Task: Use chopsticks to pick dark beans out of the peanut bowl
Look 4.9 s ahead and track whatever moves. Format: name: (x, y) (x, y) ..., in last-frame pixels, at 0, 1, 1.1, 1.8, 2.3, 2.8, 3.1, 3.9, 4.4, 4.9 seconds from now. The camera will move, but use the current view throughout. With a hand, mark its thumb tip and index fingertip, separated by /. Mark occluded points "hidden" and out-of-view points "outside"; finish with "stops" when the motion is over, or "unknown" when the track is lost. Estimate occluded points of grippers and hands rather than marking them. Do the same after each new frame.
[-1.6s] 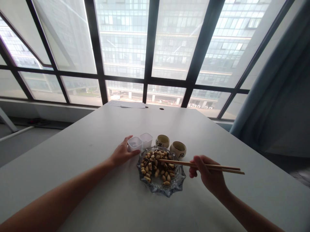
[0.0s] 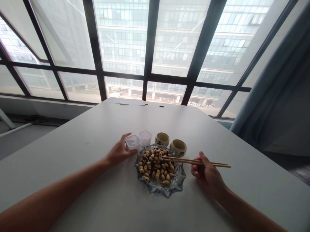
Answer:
pair of wooden chopsticks: (196, 162) (198, 164) (197, 164) (194, 166) (193, 166) (194, 165) (194, 165) (185, 141) (199, 163) (197, 162)
small translucent plastic cup: (132, 142) (135, 143) (135, 143) (134, 145) (129, 141) hidden hidden (123, 145) stops
left hand: (137, 150)/(131, 134) (137, 151)/(133, 138) (137, 151)/(133, 138) (134, 150)/(134, 137) (132, 145)/(126, 132) (145, 143)/(139, 126) (148, 141)/(146, 124) (148, 141)/(148, 124) (147, 139)/(144, 127) (128, 135)/(127, 131)
right hand: (199, 152)/(196, 161) (201, 152)/(197, 163) (200, 152)/(196, 163) (196, 153)/(195, 165) (196, 154)/(195, 165) (198, 152)/(194, 163) (199, 152)/(195, 163) (187, 131)/(179, 139) (193, 148)/(193, 164) (189, 149)/(188, 163)

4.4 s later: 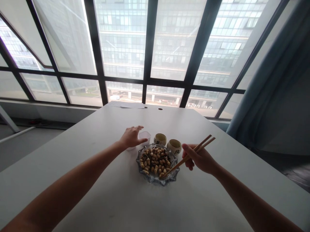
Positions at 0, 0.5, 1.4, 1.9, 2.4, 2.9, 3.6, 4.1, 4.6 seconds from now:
pair of wooden chopsticks: (188, 157) (186, 156) (184, 158) (185, 162) (184, 163) (186, 161) (191, 142) stops
small translucent plastic cup: (130, 146) (130, 146) (130, 139) stops
left hand: (147, 139)/(144, 128) (131, 136)/(129, 132) (136, 143)/(131, 135) stops
right hand: (183, 144)/(184, 159) (180, 145)/(180, 158) (176, 153)/(178, 165) (172, 158)/(176, 171) (172, 159)/(177, 172) (175, 156)/(178, 169) (192, 132)/(190, 141) stops

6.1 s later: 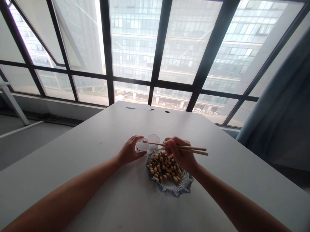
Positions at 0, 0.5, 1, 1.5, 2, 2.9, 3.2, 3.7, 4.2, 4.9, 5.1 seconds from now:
pair of wooden chopsticks: (175, 147) (204, 162) (202, 165) (205, 164) (215, 168) (209, 175) (205, 173) (204, 158) (218, 173) (222, 157) (220, 156)
small translucent plastic cup: (141, 146) (140, 147) (148, 145) (148, 146) (149, 146) (148, 146) (148, 146) (148, 147) (148, 147) (146, 146) (145, 144)
right hand: (169, 140)/(167, 149) (200, 149)/(195, 162) (197, 157)/(191, 163) (199, 155)/(195, 163) (204, 155)/(201, 170) (196, 166)/(198, 175) (191, 166)/(194, 174) (203, 148)/(201, 156) (206, 161)/(201, 170) (217, 146)/(209, 155) (218, 145)/(209, 154)

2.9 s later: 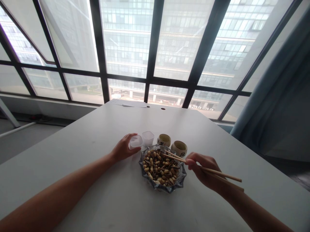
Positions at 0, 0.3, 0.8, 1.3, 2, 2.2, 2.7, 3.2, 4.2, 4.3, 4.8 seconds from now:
pair of wooden chopsticks: (201, 169) (198, 167) (197, 152) (210, 166) (214, 151) (212, 150) (213, 150) (214, 151) (202, 159) (197, 159) (199, 153)
left hand: (140, 148)/(138, 135) (140, 148)/(138, 135) (140, 148)/(138, 135) (140, 148)/(138, 135) (137, 146)/(136, 134) (136, 144)/(133, 132) (146, 142)/(141, 127) (148, 141)/(154, 128) (152, 140)/(149, 129) (151, 139)/(147, 130) (137, 142)/(131, 131)
right hand: (188, 160)/(190, 169) (184, 161)/(186, 169) (195, 142)/(194, 151) (198, 155)/(194, 164) (209, 139)/(201, 150) (209, 139)/(202, 148) (210, 139)/(202, 148) (212, 139)/(204, 150) (192, 143)/(194, 162) (189, 146)/(191, 163) (191, 141)/(189, 156)

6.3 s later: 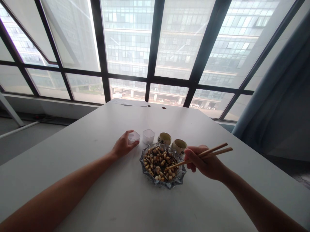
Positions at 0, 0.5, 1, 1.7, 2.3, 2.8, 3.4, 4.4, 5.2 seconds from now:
pair of wooden chopsticks: (198, 158) (197, 158) (197, 157) (203, 143) (202, 143) (210, 145) (209, 179) hidden (187, 156)
small translucent plastic cup: (134, 138) (134, 137) (134, 138) (133, 137) (133, 138) (133, 138) (133, 137) (127, 138) (128, 139)
right hand: (185, 152)/(188, 165) (182, 154)/(188, 166) (183, 151)/(188, 163) (202, 130)/(198, 142) (202, 130)/(198, 142) (202, 134)/(198, 146) (184, 166)/(189, 172) unknown

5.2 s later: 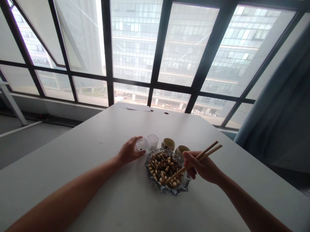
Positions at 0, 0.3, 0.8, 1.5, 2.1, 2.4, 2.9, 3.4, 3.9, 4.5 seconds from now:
pair of wooden chopsticks: (193, 163) (202, 155) (201, 156) (197, 159) (201, 162) (204, 159) (202, 152) (199, 152) (216, 189) (215, 192)
right hand: (184, 152)/(186, 167) (192, 146)/(190, 158) (189, 148)/(190, 159) (186, 151)/(186, 163) (188, 156)/(192, 169) (192, 150)/(192, 162) (200, 138)/(195, 152) (200, 136)/(196, 151) (193, 177)/(193, 180) (191, 179)/(192, 181)

